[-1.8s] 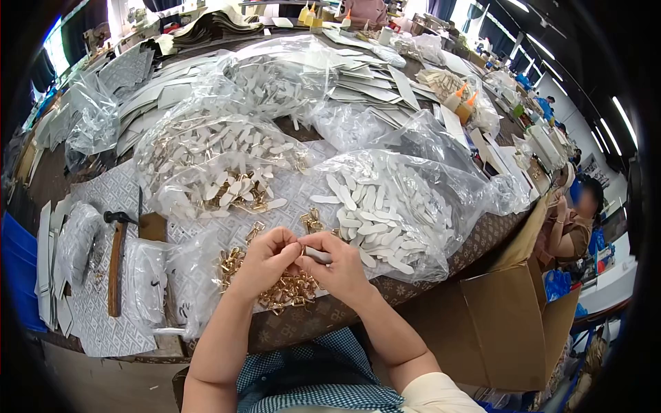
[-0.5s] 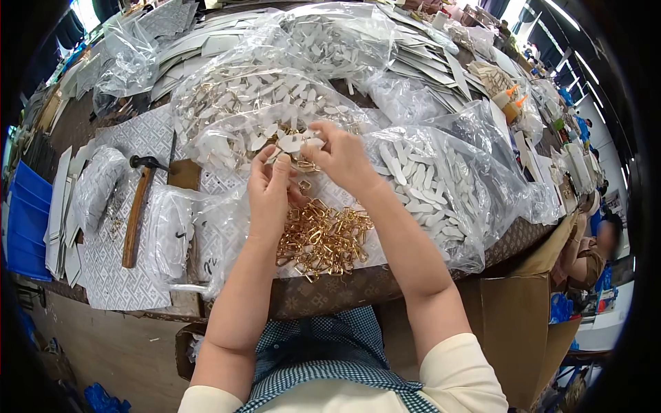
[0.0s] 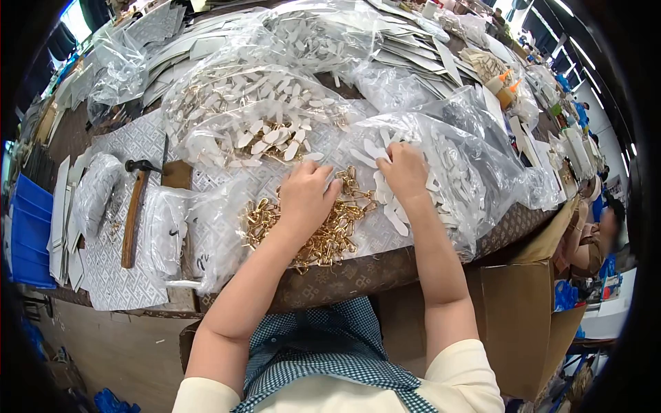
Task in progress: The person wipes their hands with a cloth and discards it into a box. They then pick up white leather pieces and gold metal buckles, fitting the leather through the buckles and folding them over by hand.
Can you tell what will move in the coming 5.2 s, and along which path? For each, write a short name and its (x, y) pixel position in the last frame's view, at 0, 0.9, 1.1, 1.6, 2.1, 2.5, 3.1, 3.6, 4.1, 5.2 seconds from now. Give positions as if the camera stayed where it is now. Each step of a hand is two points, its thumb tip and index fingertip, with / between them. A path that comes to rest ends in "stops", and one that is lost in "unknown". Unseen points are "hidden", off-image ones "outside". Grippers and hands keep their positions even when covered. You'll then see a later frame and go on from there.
white leather strip: hidden (350, 193) (350, 186) (361, 203) (362, 218) (339, 189) hidden hidden hidden hidden
gold metal buckle: hidden (333, 188) (337, 186) (347, 207) (349, 211) (327, 189) hidden hidden hidden hidden
white leather strip: hidden hidden hidden hidden hidden hidden hidden (387, 162) (352, 199) (336, 183)
gold metal buckle: hidden hidden hidden hidden hidden hidden hidden (339, 203) (340, 194) (324, 190)
left hand: (337, 183)/(330, 172) (328, 187)/(324, 183) (334, 191)/(330, 186) (342, 212)/(343, 210) (346, 203)/(343, 211) (322, 179)/(322, 185) (311, 172)/(308, 167) (338, 205)/(334, 196) (336, 192)/(341, 189) (315, 178)/(316, 183)
right hand: (381, 159)/(390, 157) (353, 194)/(352, 186) (346, 194)/(348, 181) (356, 208)/(349, 192) (341, 217)/(352, 207) (330, 192)/(337, 183) (366, 156)/(370, 152) (383, 165)/(384, 159) (358, 200)/(359, 194) (334, 186)/(337, 178)

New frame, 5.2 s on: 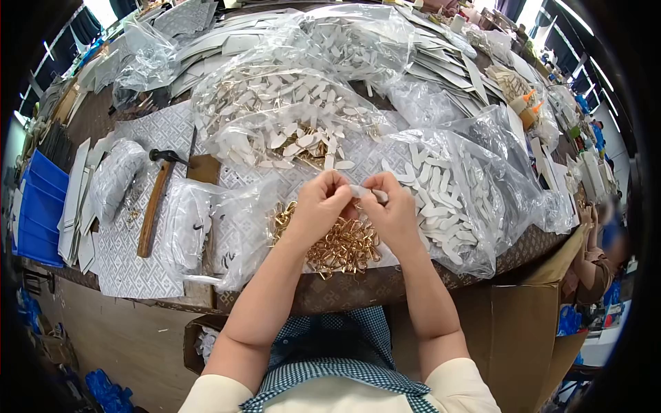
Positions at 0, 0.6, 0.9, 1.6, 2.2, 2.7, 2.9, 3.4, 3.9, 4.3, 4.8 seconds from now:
white leather strip: hidden hidden (403, 177) (378, 203) (386, 212) (389, 230) (383, 220) (360, 132) hidden hidden hidden
gold metal buckle: hidden hidden (370, 201) (372, 200) (379, 209) (380, 221) (374, 217) hidden hidden hidden hidden
left hand: (349, 186)/(349, 190) (365, 215)/(363, 202) (364, 208)/(356, 201) (366, 201)/(376, 195) (372, 207)/(373, 204) (377, 214)/(374, 220) (372, 207)/(368, 214) (338, 173)/(335, 172) (355, 219)/(352, 210) (355, 188)/(353, 190) (364, 203)/(374, 194)
right hand: (366, 196)/(370, 188) (398, 173)/(401, 169) (399, 180)/(404, 179) (387, 202)/(387, 201) (386, 211)/(387, 208) (372, 230)/(382, 217) (374, 221)/(378, 210) (370, 139)/(373, 123) (399, 182)/(401, 179) (396, 207)/(392, 203) (383, 214)/(387, 203)

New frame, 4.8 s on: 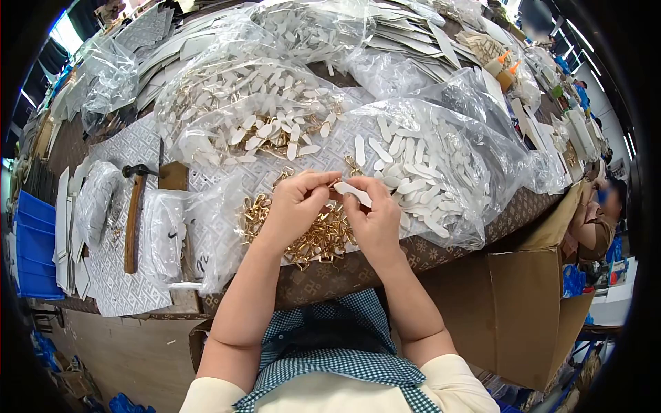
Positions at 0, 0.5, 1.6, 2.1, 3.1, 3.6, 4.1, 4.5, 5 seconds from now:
white leather strip: (353, 192) (358, 205) (341, 194) (313, 168) (289, 129) hidden hidden hidden hidden
gold metal buckle: (334, 185) (340, 201) (330, 190) (309, 170) (290, 139) hidden hidden hidden hidden
white leather strip: hidden hidden hidden hidden hidden hidden hidden (381, 150) (359, 203)
gold metal buckle: hidden hidden hidden hidden hidden hidden hidden (356, 172) (342, 196)
left hand: (329, 186)/(339, 175) (334, 197)/(334, 200) (315, 187)/(318, 190) (295, 166)/(298, 168) (269, 150)/(263, 145) (276, 153)/(278, 150) (314, 174)/(314, 169) (348, 177)/(353, 165) (335, 199)/(332, 185)
right hand: (351, 195)/(354, 183) (351, 206)/(353, 190) (328, 196)/(335, 183) (310, 172)/(313, 159) (293, 128)/(291, 129) (293, 80)/(292, 77) (359, 149)/(372, 146) (374, 148)/(375, 143) (368, 203)/(360, 199)

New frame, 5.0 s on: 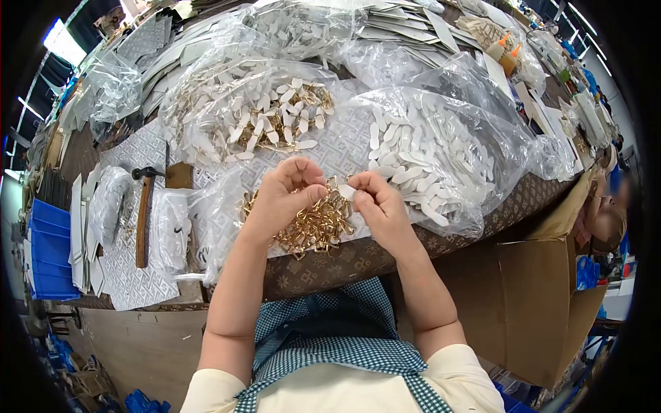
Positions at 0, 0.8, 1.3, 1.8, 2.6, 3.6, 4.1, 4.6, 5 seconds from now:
white leather strip: (349, 192) (336, 205) (336, 201) (323, 188) hidden hidden hidden hidden hidden
gold metal buckle: (330, 186) (323, 197) (324, 195) (319, 187) hidden hidden hidden hidden hidden
white leather strip: hidden hidden hidden hidden (411, 171) (351, 191) (346, 194) (349, 205) (345, 204)
gold metal buckle: hidden hidden hidden hidden hidden (335, 182) (335, 189) (335, 199) (331, 200)
left hand: (324, 189)/(320, 176) (319, 191)/(315, 192) (316, 185)/(314, 190) (301, 174)/(300, 182) (327, 164)/(326, 154) (326, 186)/(332, 178) (325, 187)/(334, 184) (329, 195)/(328, 197) (323, 195)/(321, 199)
right hand: (357, 192)/(350, 189) (323, 208)/(328, 191) (324, 201)/(333, 187) (310, 192)/(323, 178) (406, 173)/(406, 161) (347, 199)/(355, 186) (345, 197)/(349, 188) (332, 212)/(336, 191) (326, 209)/(335, 195)

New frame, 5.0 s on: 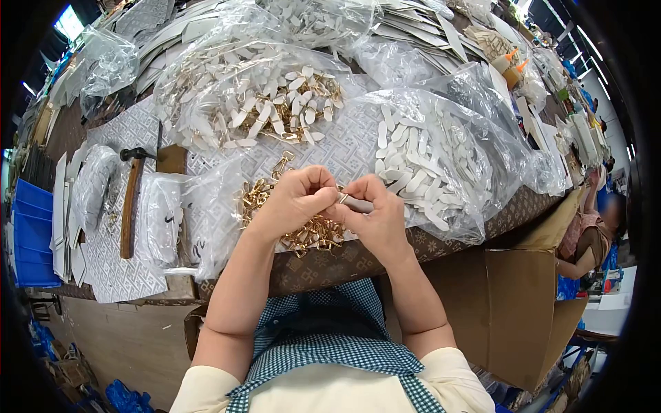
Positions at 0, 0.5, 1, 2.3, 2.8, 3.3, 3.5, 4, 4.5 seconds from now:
white leather strip: (356, 203) (338, 183) hidden hidden hidden hidden hidden hidden hidden
gold metal buckle: (342, 198) (330, 184) hidden hidden hidden hidden hidden hidden hidden
white leather strip: hidden hidden hidden (353, 179) (362, 195) (343, 177) (341, 119) hidden hidden
gold metal buckle: hidden hidden hidden (339, 176) (346, 191) (336, 187) (333, 129) hidden hidden
left hand: (334, 192)/(332, 196) (319, 172)/(318, 178) (324, 166)/(318, 156) (334, 171)/(343, 165) (341, 188)/(338, 194) (322, 169)/(323, 174) (299, 143)/(301, 140) (342, 201)/(339, 186) (347, 197)/(344, 187)
right hand: (336, 207)/(346, 193) (325, 189)/(338, 177) (314, 109)/(332, 62) (356, 186)/(353, 166) (349, 198)/(349, 180) (337, 181)/(342, 171) (336, 125)/(338, 111) (393, 174)/(395, 166) (384, 168)/(385, 165)

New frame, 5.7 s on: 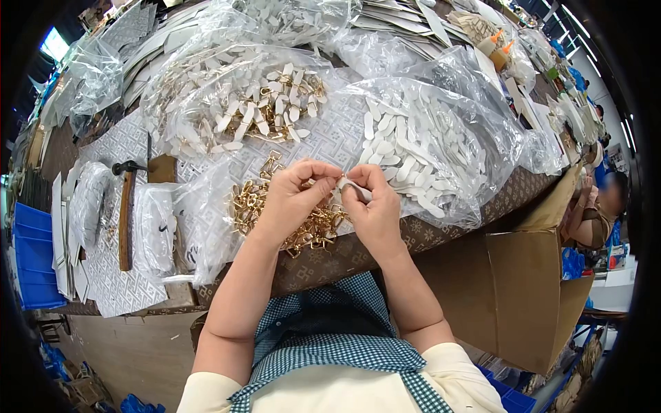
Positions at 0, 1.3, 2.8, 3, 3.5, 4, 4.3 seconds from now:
white leather strip: (355, 188) (341, 188) hidden hidden hidden hidden hidden
white leather strip: hidden hidden (379, 175) (334, 182) (334, 184) (338, 196) (334, 189)
gold metal buckle: hidden hidden (326, 164) (308, 172) (324, 185) (330, 194) (330, 189)
left hand: (333, 180)/(338, 172) (322, 177)/(315, 172) (317, 170)/(320, 156) (306, 172)/(307, 153) (316, 182)/(319, 183) (318, 192)/(316, 195) (311, 180)/(311, 183)
right hand: (348, 189)/(353, 176) (324, 191)/(332, 179) (377, 179)/(382, 173) (343, 185)/(345, 179) (334, 188)/(333, 177) (323, 202)/(330, 187) (329, 193)/(331, 182)

